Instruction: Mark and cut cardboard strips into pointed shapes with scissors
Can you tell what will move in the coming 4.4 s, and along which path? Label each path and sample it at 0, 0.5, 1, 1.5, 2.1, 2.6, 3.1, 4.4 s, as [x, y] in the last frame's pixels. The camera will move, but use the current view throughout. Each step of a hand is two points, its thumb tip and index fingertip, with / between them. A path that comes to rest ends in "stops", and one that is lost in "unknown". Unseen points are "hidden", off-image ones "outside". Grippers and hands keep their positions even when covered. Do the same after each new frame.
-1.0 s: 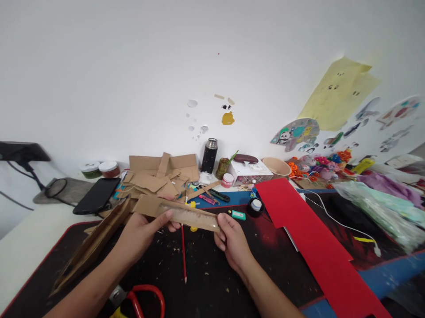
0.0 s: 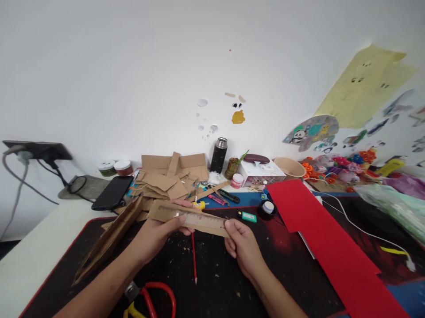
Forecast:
brown cardboard strip: [189, 218] [195, 216] [197, 217] [198, 217] [198, 215] [196, 214] [196, 212] [194, 212]
clear plastic ruler: [191, 219] [196, 216] [197, 216] [198, 216] [199, 214] [198, 215] stops
left hand: [189, 213]/[190, 203] [185, 205]/[186, 200] stops
right hand: [226, 219]/[227, 235] [228, 220]/[234, 236] [230, 220]/[236, 238] [230, 220]/[237, 238] [233, 218]/[232, 234] [231, 219]/[232, 234] [237, 216]/[228, 231] [228, 222]/[228, 233]

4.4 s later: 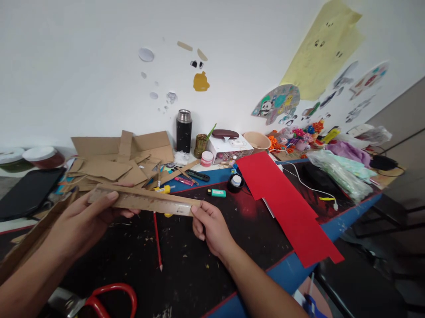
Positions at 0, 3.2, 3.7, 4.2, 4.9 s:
brown cardboard strip: [147, 201] [154, 201] [155, 203] [156, 202] [145, 211]
clear plastic ruler: [149, 204] [158, 205] [160, 207] [160, 207] [146, 212]
right hand: [191, 204]/[194, 214] [184, 211]/[195, 221] [186, 210]/[194, 221] [187, 209]/[195, 222] [177, 219]/[183, 229]

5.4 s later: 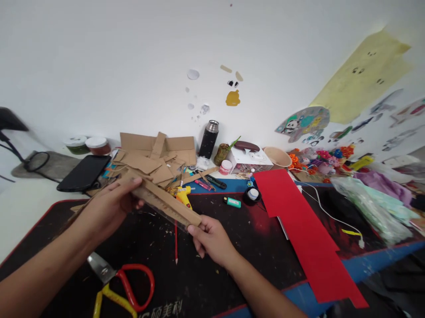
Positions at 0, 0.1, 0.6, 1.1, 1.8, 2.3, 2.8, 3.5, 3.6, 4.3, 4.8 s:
brown cardboard strip: [165, 200] [165, 196] [165, 201] [140, 184] [148, 185] [141, 181] [134, 178] [142, 183] [142, 185] [149, 189] [167, 203]
clear plastic ruler: [163, 208] [164, 204] [164, 205] [149, 237] [129, 246] stops
red pencil: [176, 238] [176, 238] [176, 238] [176, 238] [176, 238] [176, 238] [176, 238] [175, 227] [176, 227] [196, 226] [226, 208]
left hand: [149, 178]/[148, 177] [145, 177]/[143, 174] [141, 184]/[142, 181] [112, 175]/[105, 179] [120, 179]/[115, 178] unknown
right hand: [187, 224]/[193, 232] [189, 222]/[195, 232] [193, 219]/[199, 229] [189, 239]/[198, 244] [178, 243]/[177, 249] [182, 213]/[188, 203] [183, 209]/[188, 195] [172, 233]/[185, 228] [170, 233]/[182, 227] [192, 220]/[200, 228] [217, 205]/[220, 207]

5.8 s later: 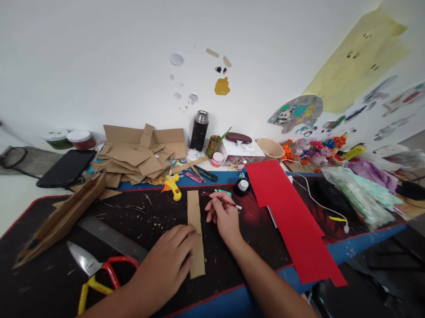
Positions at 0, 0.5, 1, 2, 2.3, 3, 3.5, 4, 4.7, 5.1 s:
brown cardboard strip: [195, 230] [202, 229] [202, 222] [202, 222] [202, 222] [202, 244] [220, 236] [218, 234] [218, 230] [218, 230]
clear plastic ruler: [112, 238] [112, 238] [125, 245] [215, 264] [216, 264] [199, 230] [218, 230] [219, 231] [218, 229] [219, 226]
red pencil: [222, 201] [215, 192] [215, 197] [221, 195] [225, 192] [227, 193] [230, 191] [229, 191] [227, 193] [225, 193]
left hand: [185, 253]/[201, 239] [203, 271]/[214, 249] [114, 245]/[133, 233] [208, 267]/[212, 262] [208, 264]/[213, 259] [198, 222]/[206, 222] [207, 230]/[211, 219] [203, 228]/[209, 223] [199, 233]/[210, 227] [200, 233]/[212, 225]
right hand: [210, 195]/[210, 198] [205, 189]/[204, 191] [204, 194]/[203, 195] [211, 191]/[209, 193] [215, 189]/[213, 191] [218, 189]/[214, 190] [221, 188]/[218, 188] [220, 188]/[217, 189] [218, 190]/[214, 191] [216, 190]/[212, 192]

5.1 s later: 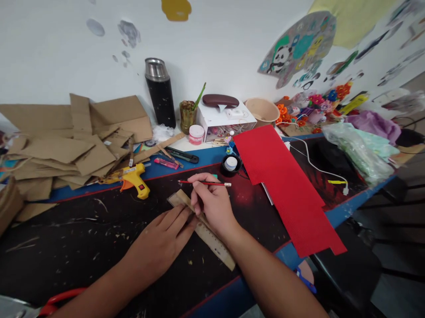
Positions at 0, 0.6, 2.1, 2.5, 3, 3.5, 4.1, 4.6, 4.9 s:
red pencil: [205, 183] [203, 183] [220, 196] [219, 197] stops
right hand: [192, 180]/[189, 182] [190, 180]/[188, 184] [212, 182]/[202, 201] [210, 185]/[202, 203] [206, 188]/[200, 203] stops

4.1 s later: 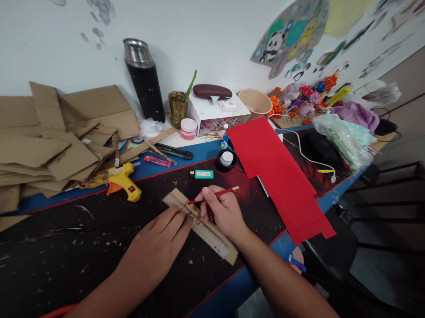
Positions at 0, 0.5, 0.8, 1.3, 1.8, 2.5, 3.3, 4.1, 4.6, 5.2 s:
right hand: [201, 186]/[196, 202] [204, 184]/[198, 200] [203, 184]/[198, 200] [206, 183]/[199, 199] [207, 181]/[200, 196] [210, 179]/[203, 196] [204, 186]/[197, 201] stops

